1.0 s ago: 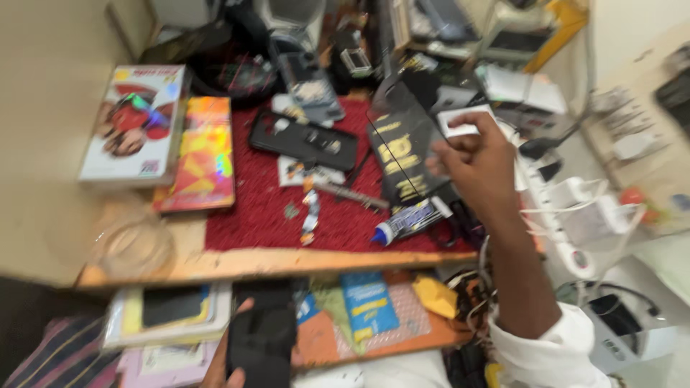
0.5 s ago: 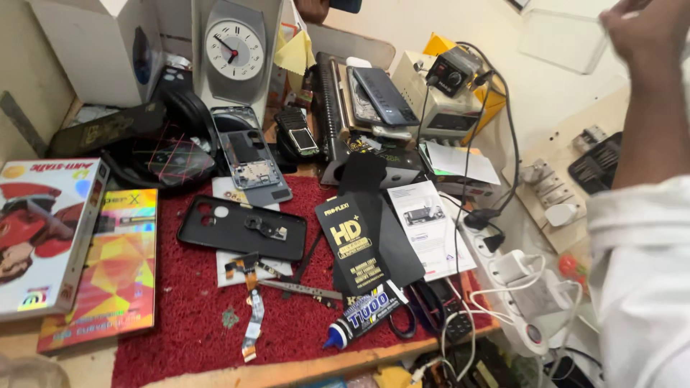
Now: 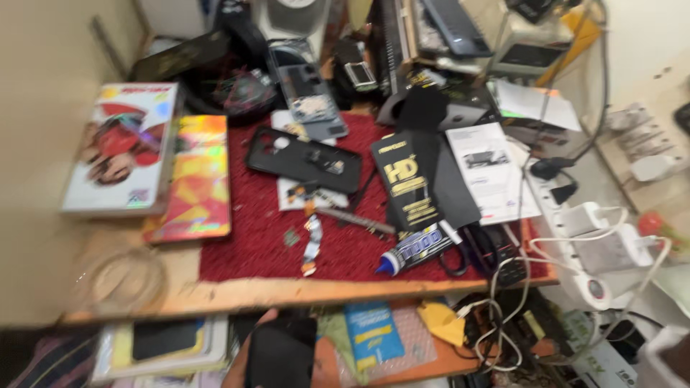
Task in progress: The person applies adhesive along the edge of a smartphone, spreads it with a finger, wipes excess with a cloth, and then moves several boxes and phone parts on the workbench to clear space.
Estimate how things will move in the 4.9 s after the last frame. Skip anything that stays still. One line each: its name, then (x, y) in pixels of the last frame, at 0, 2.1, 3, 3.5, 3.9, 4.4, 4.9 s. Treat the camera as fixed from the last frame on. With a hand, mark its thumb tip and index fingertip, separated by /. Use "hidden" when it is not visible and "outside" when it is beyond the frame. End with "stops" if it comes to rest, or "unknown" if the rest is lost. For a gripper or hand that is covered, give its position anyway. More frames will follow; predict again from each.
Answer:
black smartphone with exposed battery: (281, 356) (279, 337) outside (289, 359) (295, 342) (283, 354) outside
metal tweezers: (357, 221) (357, 221) (345, 205) (506, 132) (485, 11) hidden hidden
left hand: (254, 385)/(251, 313) (251, 349)/(240, 298) outside/(236, 349) (270, 377)/(273, 309) (281, 343)/(284, 295) (258, 381)/(274, 305) outside/(246, 321)

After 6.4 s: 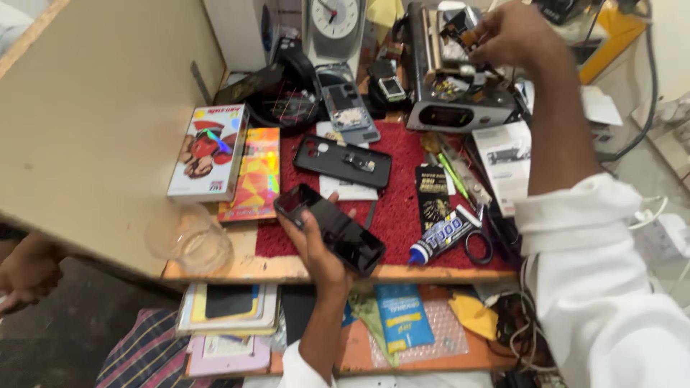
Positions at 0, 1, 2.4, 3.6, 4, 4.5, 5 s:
black smartphone with exposed battery: (330, 228) (336, 236) (356, 232) (360, 227) (364, 233) stops
left hand: (305, 215)/(280, 199) (311, 221)/(290, 203) (341, 241)/(322, 220) (319, 230)/(272, 191) (327, 224)/(294, 177) (395, 287)/(392, 269) (390, 310)/(382, 307)
right hand: (472, 59)/(473, 44) (456, 32)/(462, 27) (371, 272)/(375, 207) (388, 220)/(390, 193) (415, 224)/(426, 214) (409, 288)/(402, 277) (401, 316)/(396, 300)

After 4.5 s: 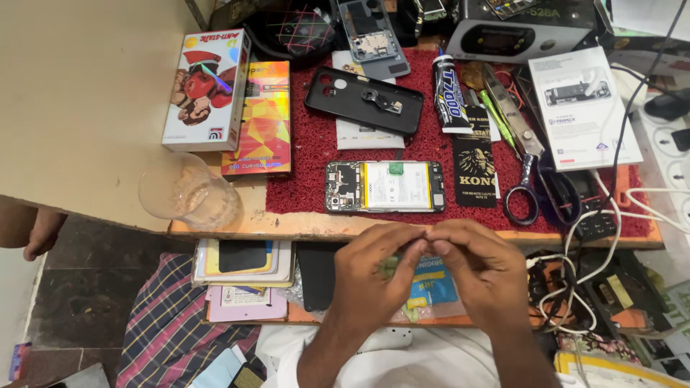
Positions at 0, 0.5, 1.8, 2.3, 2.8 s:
small camera lens cover: (373, 98) (373, 98) (366, 94) (356, 248) (450, 195)
left hand: (422, 246)/(419, 227) (414, 269)/(405, 266) (356, 108)/(366, 63) (352, 237)/(350, 192) (349, 233)/(346, 194)
right hand: (436, 246)/(429, 233) (425, 274)/(420, 256) (436, 144)/(442, 129) (374, 262)/(375, 239) (456, 209)/(473, 192)

